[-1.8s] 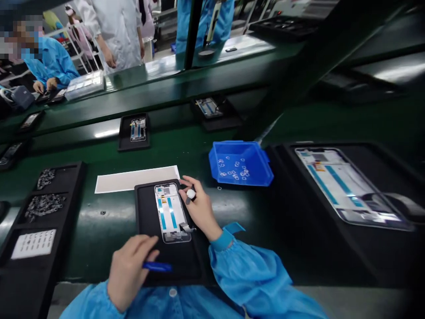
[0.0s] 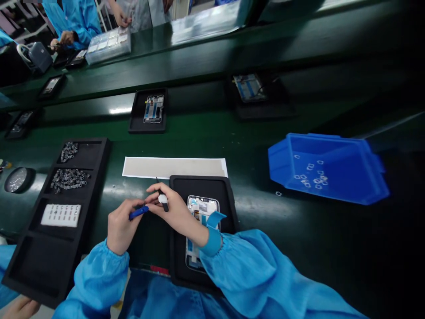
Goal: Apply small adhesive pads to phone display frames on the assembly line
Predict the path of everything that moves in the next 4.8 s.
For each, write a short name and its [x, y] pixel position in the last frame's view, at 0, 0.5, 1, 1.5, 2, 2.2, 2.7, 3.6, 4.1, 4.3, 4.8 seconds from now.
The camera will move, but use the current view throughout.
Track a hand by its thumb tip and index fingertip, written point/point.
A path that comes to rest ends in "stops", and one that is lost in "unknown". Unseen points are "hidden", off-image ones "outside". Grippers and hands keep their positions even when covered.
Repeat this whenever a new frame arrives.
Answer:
blue pen-shaped tool with cream tip: [138, 212] [128, 207] [91, 227] [132, 227] [140, 228] [142, 227] [163, 199] [193, 196] [195, 195] [204, 195] [203, 191]
black tweezers with white pad: [163, 200] [170, 196] [197, 204] [203, 210] [215, 216] [217, 216] [328, 194] [231, 204] [232, 204] [232, 204] [229, 202]
left hand: [143, 208]/[143, 205] [141, 205]/[140, 204] [97, 217]/[124, 217] [145, 217]/[155, 223] [160, 218]/[156, 217] [163, 218]/[157, 217] [179, 199]/[162, 192] [205, 202]/[203, 189] [208, 201]/[206, 189] [216, 200]/[215, 190] [213, 195]/[211, 189]
right hand: [146, 204]/[148, 193] [150, 206]/[152, 191] [174, 214]/[174, 193] [178, 216]/[181, 196] [189, 207]/[194, 197] [194, 207]/[200, 196] [291, 182]/[307, 172] [227, 201]/[220, 190] [227, 200]/[220, 190] [227, 199]/[220, 190] [224, 201]/[218, 191]

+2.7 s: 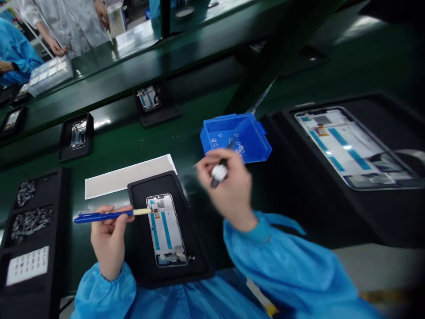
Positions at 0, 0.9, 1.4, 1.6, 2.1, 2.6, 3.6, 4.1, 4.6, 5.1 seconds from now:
blue pen-shaped tool with cream tip: [112, 215] [141, 202] [143, 200] [149, 198] [150, 194] [165, 181] [173, 179] [151, 180] [159, 188] [159, 188]
black tweezers with white pad: [220, 170] [180, 196] [180, 196] [179, 196] [178, 195] [212, 163] [192, 157] [198, 191] [190, 195] [190, 194]
left hand: [125, 210]/[113, 209] [156, 202]/[149, 193] [158, 201]/[152, 192] [162, 198]/[158, 190] [160, 194]/[157, 190] [158, 181]/[162, 174] [172, 182]/[171, 169] [153, 182]/[156, 180] [160, 192]/[159, 195] [159, 192]/[159, 195]
right hand: [201, 168]/[205, 157] [177, 194]/[167, 187] [175, 193]/[167, 187] [175, 193]/[167, 187] [175, 195]/[166, 188] [198, 157]/[189, 153] [177, 157]/[184, 160] [183, 183]/[192, 191] [172, 191]/[180, 198] [173, 191]/[177, 199]

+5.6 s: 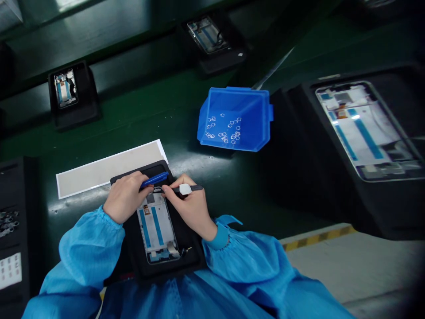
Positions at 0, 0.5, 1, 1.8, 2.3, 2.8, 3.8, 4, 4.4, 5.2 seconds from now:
blue pen-shaped tool with cream tip: [155, 180] [156, 179] [124, 196] [76, 98] [58, 155] [28, 252] [90, 233] [95, 241] [88, 245] [22, 318]
black tweezers with white pad: [184, 189] [182, 190] [195, 189] [186, 186] [183, 181] [213, 176] [113, 216] [107, 212] [107, 210] [127, 205]
black tray with phone display frame: [158, 223] [158, 223] [158, 223] [111, 101] [95, 97] stops
black tray with phone display frame: [72, 94] [72, 94] [72, 94] [72, 94] [82, 157] [92, 225] [142, 246] stops
left hand: [150, 185]/[148, 186] [148, 186]/[146, 187] [130, 201]/[128, 189] [90, 102]/[88, 104] unknown
right hand: [165, 186]/[171, 194] [164, 187]/[170, 196] [174, 183]/[180, 189] [175, 178]/[171, 179] [172, 173]/[166, 175] [200, 164]/[190, 152] [102, 229]/[88, 211] [93, 230]/[85, 213] [86, 232]/[90, 209] [104, 224]/[108, 201]

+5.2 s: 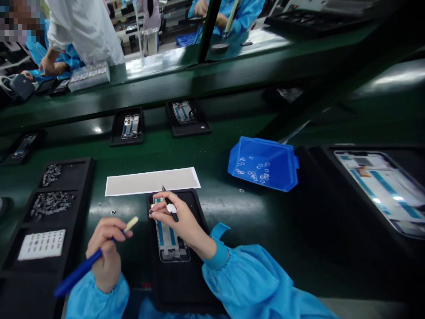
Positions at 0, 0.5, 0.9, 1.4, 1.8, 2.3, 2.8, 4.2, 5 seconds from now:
blue pen-shaped tool with cream tip: [95, 257] [124, 249] [112, 228] [112, 232] [119, 245] [123, 244] [127, 212] [147, 212] [162, 213]
black tweezers with white pad: [171, 206] [174, 210] [174, 214] [176, 212] [177, 212] [181, 211] [187, 209] [189, 218] [194, 215]
left hand: [110, 237]/[122, 241] [140, 230]/[140, 232] [131, 222]/[124, 221] [134, 220]/[133, 220] [144, 223]/[141, 225] [148, 223]/[145, 224] [143, 209]/[138, 210] [163, 211]/[160, 206] [175, 211]/[174, 208]
right hand: [151, 214]/[154, 199] [154, 215]/[156, 201] [152, 219]/[154, 203] [155, 218]/[158, 203] [160, 214]/[161, 201] [165, 214]/[166, 198] [172, 214]/[172, 199] [191, 221]/[178, 204] [191, 219]/[183, 206]

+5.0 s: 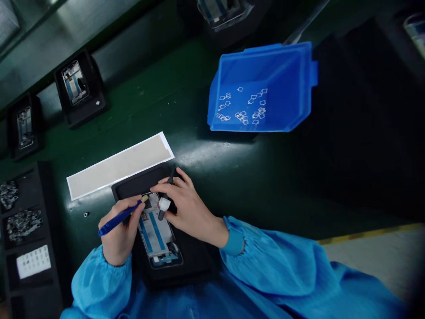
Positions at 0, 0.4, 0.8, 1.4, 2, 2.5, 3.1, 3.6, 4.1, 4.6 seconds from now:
blue pen-shaped tool with cream tip: [122, 216] [127, 213] [129, 210] [119, 209] [122, 208] [133, 225] [124, 229] [118, 216] [123, 216] [128, 217]
left hand: [140, 204]/[136, 203] [144, 203]/[141, 200] [146, 202]/[142, 198] [140, 202]/[136, 199] [142, 200]/[139, 198] [148, 207]/[146, 206] [144, 209]/[142, 210] [142, 203]/[137, 201] [144, 203]/[142, 201] [146, 202]/[144, 200]

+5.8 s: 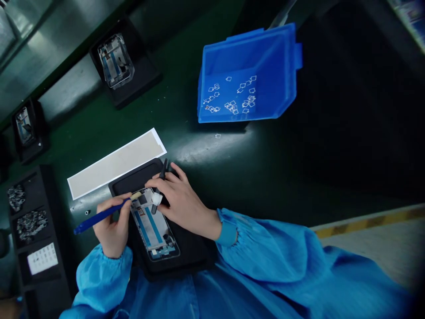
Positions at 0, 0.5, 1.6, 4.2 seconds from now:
blue pen-shaped tool with cream tip: [106, 213] [117, 207] [149, 217] outside
black tray with phone display frame: [29, 129] [29, 129] [29, 129] outside
left hand: [127, 201]/[120, 202] [137, 196]/[133, 195] [136, 206]/[141, 194] [16, 153]/[13, 156]

